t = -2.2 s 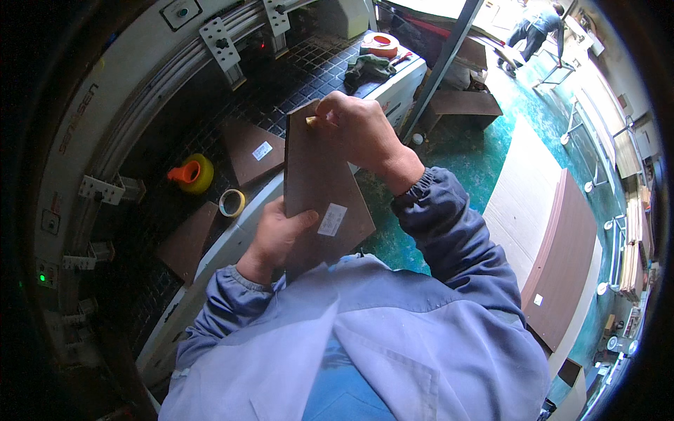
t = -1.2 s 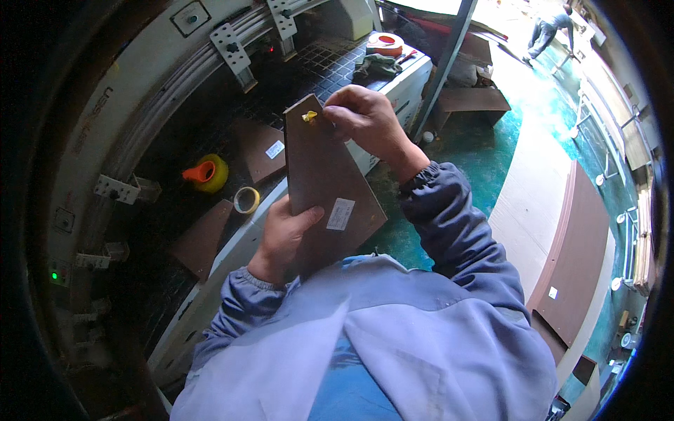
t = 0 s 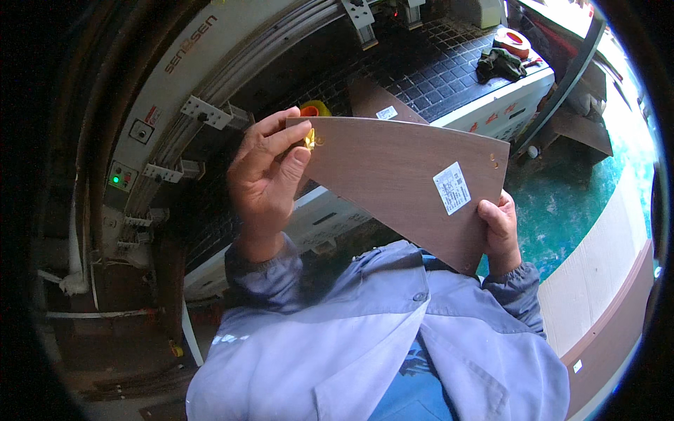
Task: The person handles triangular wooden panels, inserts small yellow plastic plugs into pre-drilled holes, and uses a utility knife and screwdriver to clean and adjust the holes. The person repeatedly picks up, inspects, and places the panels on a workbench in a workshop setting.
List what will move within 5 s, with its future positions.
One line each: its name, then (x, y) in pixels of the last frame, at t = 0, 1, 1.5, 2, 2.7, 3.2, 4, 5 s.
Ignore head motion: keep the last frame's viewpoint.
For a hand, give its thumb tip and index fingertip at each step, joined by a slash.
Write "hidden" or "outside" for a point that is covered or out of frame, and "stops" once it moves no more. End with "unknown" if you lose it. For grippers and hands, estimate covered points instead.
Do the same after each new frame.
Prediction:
brown triangular wooden panel with white label: (416, 181) (416, 184) (425, 188) (424, 188) (431, 186) (421, 185) (414, 190) (408, 191)
left hand: (307, 151)/(308, 125) (289, 140)/(285, 132) (327, 152)/(323, 141) (321, 141)/(320, 131) (329, 143)/(322, 134) (290, 162)/(289, 119) (268, 183)/(275, 137) (288, 165)/(292, 141)
right hand: (481, 204)/(469, 185) (482, 213)/(472, 192) (484, 217)/(473, 194) (486, 218)/(475, 196) (487, 219)/(475, 195) (485, 209)/(461, 193) (490, 211)/(468, 191) (465, 209)/(451, 194)

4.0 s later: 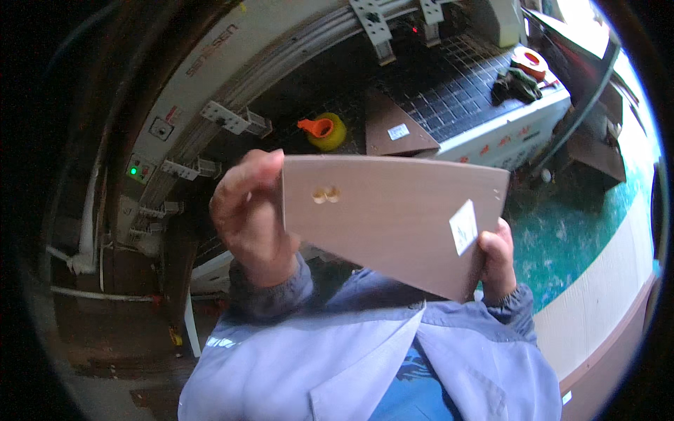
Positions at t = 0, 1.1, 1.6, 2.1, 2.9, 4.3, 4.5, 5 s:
brown triangular wooden panel with white label: (402, 216) (403, 213) (424, 180) (435, 151) (438, 143) (427, 108) (423, 124) (399, 137)
red utility knife: (548, 85) (548, 85) (548, 85) (548, 85) (537, 90) (515, 33) (513, 39) (510, 51)
left hand: (261, 204)/(269, 164) (290, 182)/(296, 158) (365, 174)/(376, 176) (400, 126)/(411, 128) (424, 131)/(410, 125) (453, 115)/(413, 109) (454, 129)/(410, 126) (439, 147)/(392, 132)
right hand: (484, 239)/(466, 216) (461, 235)/(450, 218) (464, 207)/(455, 195) (463, 173)/(455, 169) (536, 91)/(540, 81) (530, 73)/(507, 60) (524, 87)/(515, 70) (525, 95)/(513, 91)

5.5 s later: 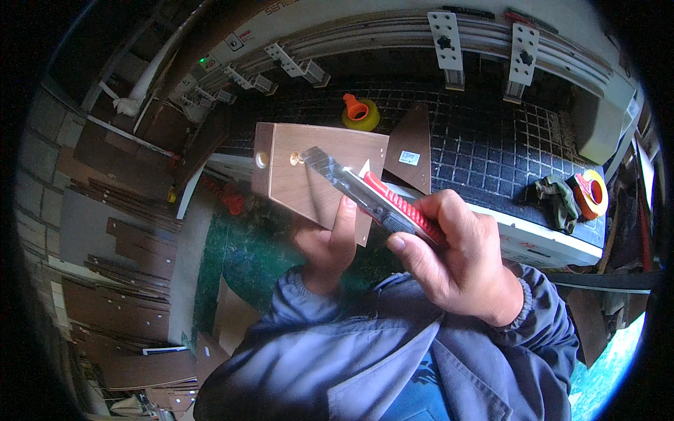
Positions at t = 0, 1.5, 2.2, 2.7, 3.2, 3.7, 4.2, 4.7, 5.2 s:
brown triangular wooden panel with white label: (318, 179) (326, 174) (329, 173) (343, 175) (362, 190) (360, 191) (360, 189) (367, 187) (367, 186)
red utility knife: (377, 198) (395, 132) (519, 210) (528, 230) (446, 184) (423, 153) (455, 166) (476, 179) (486, 197)
left hand: (345, 203)/(317, 171) (350, 198)/(331, 170) (313, 180)/(312, 169) (328, 187)/(326, 173) (358, 210)/(351, 182) (360, 217)/(355, 188) (366, 215)/(357, 192) (366, 214)/(360, 198) (365, 217)/(362, 192)
right hand: (393, 245)/(415, 226) (397, 230)/(409, 212) (516, 233)/(516, 220) (516, 250)/(519, 232) (463, 162)/(438, 129) (462, 143)/(421, 105) (479, 153)/(434, 111) (475, 169)/(451, 122) (460, 189)/(440, 153)

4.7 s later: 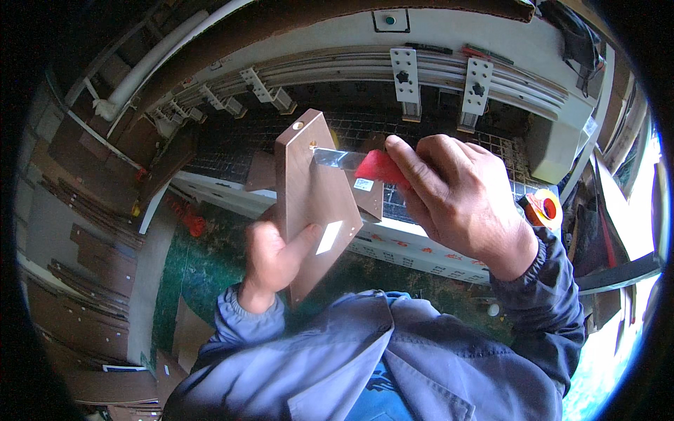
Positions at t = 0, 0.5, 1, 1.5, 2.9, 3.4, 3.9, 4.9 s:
brown triangular wooden panel with white label: (318, 202) (318, 201) (319, 201) (301, 201) (319, 210) (321, 215) stops
red utility knife: (377, 166) (371, 171) (372, 167) (393, 194) (381, 171) (393, 183) (394, 187) (394, 192)
left hand: (316, 226)/(312, 212) (315, 228)/(313, 207) (316, 227)/(315, 208) (293, 209)/(291, 189) (317, 233)/(316, 215) (318, 238)/(316, 217) stops
right hand: (410, 182)/(384, 141) (396, 200)/(373, 166) (399, 192)/(371, 164) (415, 224)/(407, 186) (409, 190)/(392, 162) (426, 207)/(391, 177) (426, 209)/(385, 183) (426, 226)/(391, 187)

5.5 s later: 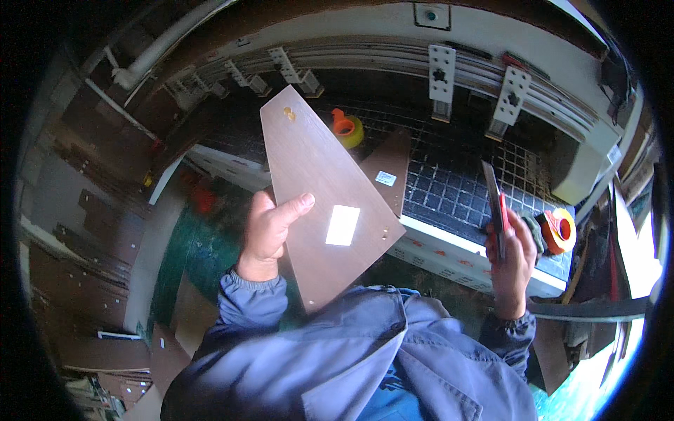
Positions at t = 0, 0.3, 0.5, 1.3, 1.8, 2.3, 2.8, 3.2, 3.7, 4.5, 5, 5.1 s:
brown triangular wooden panel with white label: (326, 202) (323, 200) (331, 199) (319, 198) (371, 211) (365, 228) (343, 234) (346, 237) (354, 241) (361, 231) (384, 199) (380, 198)
red utility knife: (498, 213) (497, 233) (496, 235) (504, 232) stops
screwdriver with red and clear handle: (523, 64) (523, 64) (523, 64) (523, 64) (523, 64) (523, 64) (523, 64) (524, 68) (529, 67) (597, 95) (524, 266) (504, 271)
left hand: (309, 199)/(313, 184) (298, 184)/(305, 172) (304, 180)/(312, 173) (278, 179)/(289, 173) (337, 217)/(345, 203) (333, 227)/(344, 216) (314, 239)/(327, 229) (318, 244)/(330, 235) (326, 248)/(338, 238) (338, 237)/(347, 226) (396, 226)/(398, 206) (397, 228)/(398, 208)
right hand: (505, 231)/(503, 209) (494, 247)/(500, 234) (499, 249)/(500, 234) (439, 251)/(436, 238) (417, 235)/(414, 216) (506, 152)/(506, 150) (542, 86)/(543, 86) (540, 87)/(542, 87) (542, 83)/(544, 85) (569, 104)/(560, 100) (483, 239)/(466, 223) (452, 234)/(448, 223)

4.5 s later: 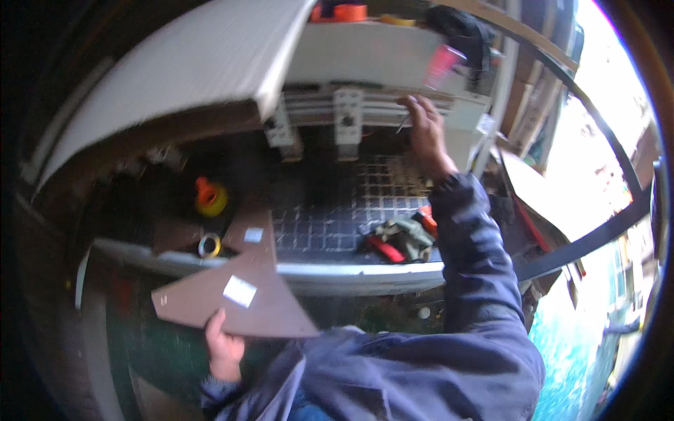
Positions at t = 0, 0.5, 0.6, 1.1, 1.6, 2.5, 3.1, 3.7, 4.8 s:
brown triangular wooden panel with white label: (237, 298) (230, 275) (225, 276) (205, 280) (207, 283) (194, 288) (164, 271) (182, 291) (188, 313)
screwdriver with red and clear handle: (430, 84) (296, 341) (290, 343) (254, 343) (249, 358) (274, 358) (335, 303) (379, 147) (338, 86)
left hand: (219, 311)/(224, 297) (245, 296)/(246, 276) (245, 299)/(245, 278) (231, 310)/(231, 286) (235, 318)/(239, 299) (220, 315)/(213, 295) (166, 289)/(166, 274) (156, 304)/(163, 290) (164, 324)/(172, 312)
right hand: (408, 103)/(399, 102) (274, 315)/(264, 299) (247, 317)/(244, 308) (207, 324)/(202, 321) (198, 330)/(198, 327) (266, 334)/(265, 325) (320, 276)/(317, 278) (398, 158)/(401, 163) (371, 86)/(369, 77)

